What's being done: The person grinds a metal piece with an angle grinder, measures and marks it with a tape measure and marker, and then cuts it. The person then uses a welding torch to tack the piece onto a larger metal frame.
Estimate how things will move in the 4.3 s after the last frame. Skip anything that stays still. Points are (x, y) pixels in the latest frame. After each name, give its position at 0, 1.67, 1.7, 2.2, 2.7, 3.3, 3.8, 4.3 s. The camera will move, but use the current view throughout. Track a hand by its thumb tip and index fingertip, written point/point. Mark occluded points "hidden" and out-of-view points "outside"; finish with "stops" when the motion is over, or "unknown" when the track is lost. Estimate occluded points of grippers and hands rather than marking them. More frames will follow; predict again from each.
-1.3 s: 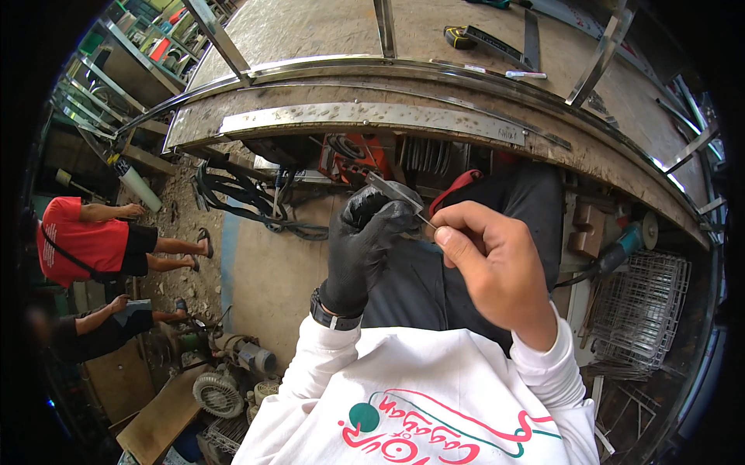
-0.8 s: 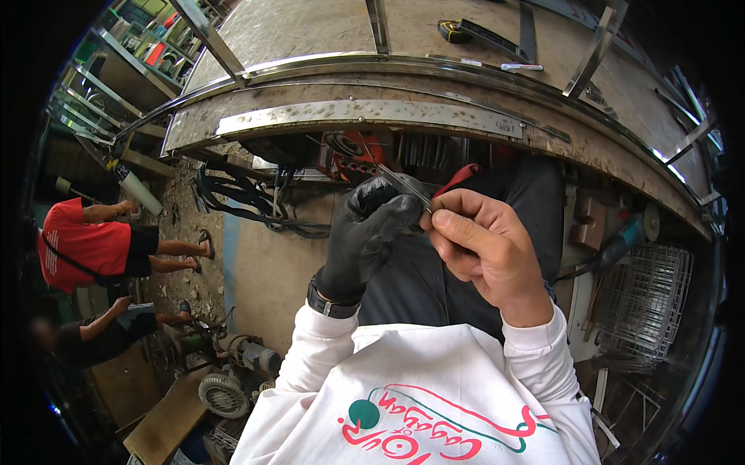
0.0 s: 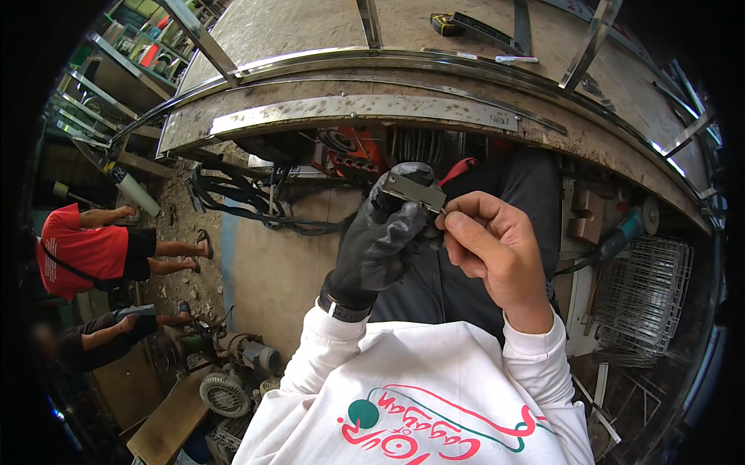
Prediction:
small metal bracket: (413, 192) (362, 173) (359, 177) (416, 171) (441, 174) (454, 185) (458, 190) (463, 190)
small metal pin: (442, 212) (517, 116) stops
left hand: (406, 206)/(415, 174) (352, 186)/(365, 183) (348, 189)/(359, 186) (399, 189)/(398, 168) (433, 194)/(432, 173) (443, 199)/(444, 183) (445, 202)/(449, 185) (448, 204)/(452, 186)
right hand: (453, 219)/(441, 227) (538, 147)/(536, 144) (550, 134)/(548, 129) (504, 127)/(495, 125) (453, 193)/(455, 185) (511, 197)/(493, 199) (527, 186)/(486, 195) (543, 198)/(497, 195)

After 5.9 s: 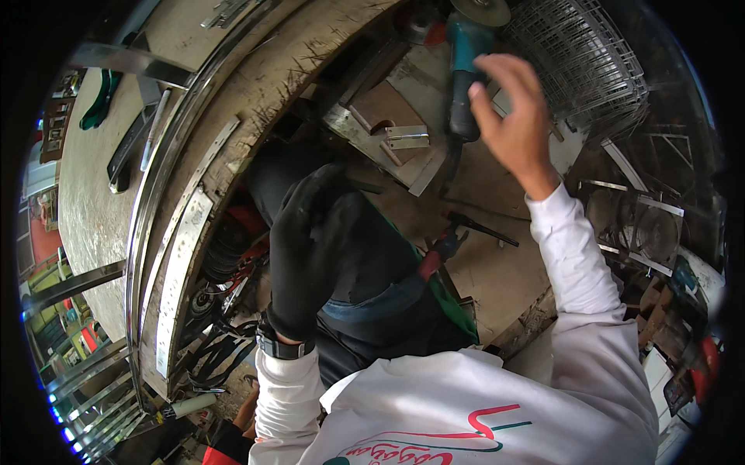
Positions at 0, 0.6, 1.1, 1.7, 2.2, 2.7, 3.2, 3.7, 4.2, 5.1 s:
teal angle grinder: (470, 56) (559, 76) (635, 210) (603, 211) (575, 183) (511, 169) (500, 171) (502, 174) (494, 170) (490, 170)
left hand: (347, 204)/(337, 172) (531, 222)/(512, 154) (602, 328)/(609, 272) (584, 309)/(582, 269) (402, 141)/(402, 126) (410, 131)/(411, 119) (400, 135)/(409, 125) (407, 137)/(416, 127) (404, 128)/(411, 121) (405, 127)/(409, 122)
right hand: (475, 87)/(479, 59) (558, 90)/(557, 73) (672, 216)/(619, 177) (639, 206)/(583, 185) (562, 188)/(585, 134) (501, 202)/(516, 135) (494, 208)/(508, 136) (498, 215)/(513, 141) (497, 212)/(508, 135) (490, 211)/(502, 135)

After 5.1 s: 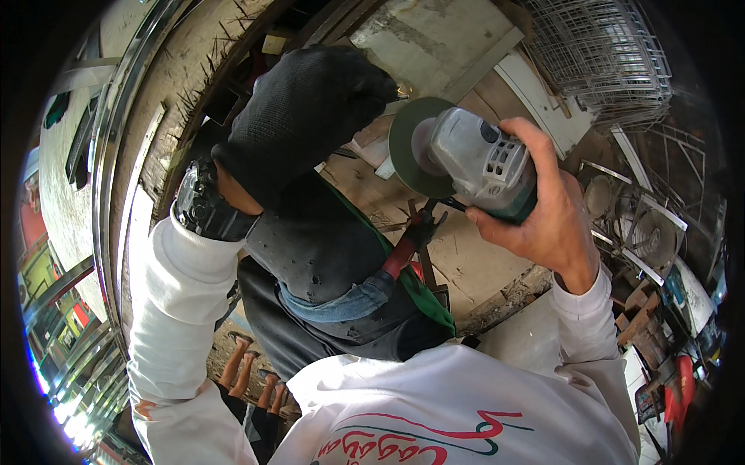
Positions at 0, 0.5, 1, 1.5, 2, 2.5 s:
small metal bracket: (402, 91) (402, 92) (401, 92) (399, 108) (397, 93) (397, 100)
teal angle grinder: (482, 165) (483, 169) (477, 163) (512, 162) (492, 108) (490, 100)
left hand: (373, 98)/(381, 91) (373, 98)/(383, 90) (373, 96)/(382, 90) (367, 110)/(383, 107) (364, 107)/(376, 93) (364, 110)/(380, 95)
right hand: (475, 212)/(505, 121) (475, 217)/(507, 126) (479, 215)/(502, 121) (496, 206)/(537, 125) (473, 149)/(516, 74) (469, 141)/(515, 65)

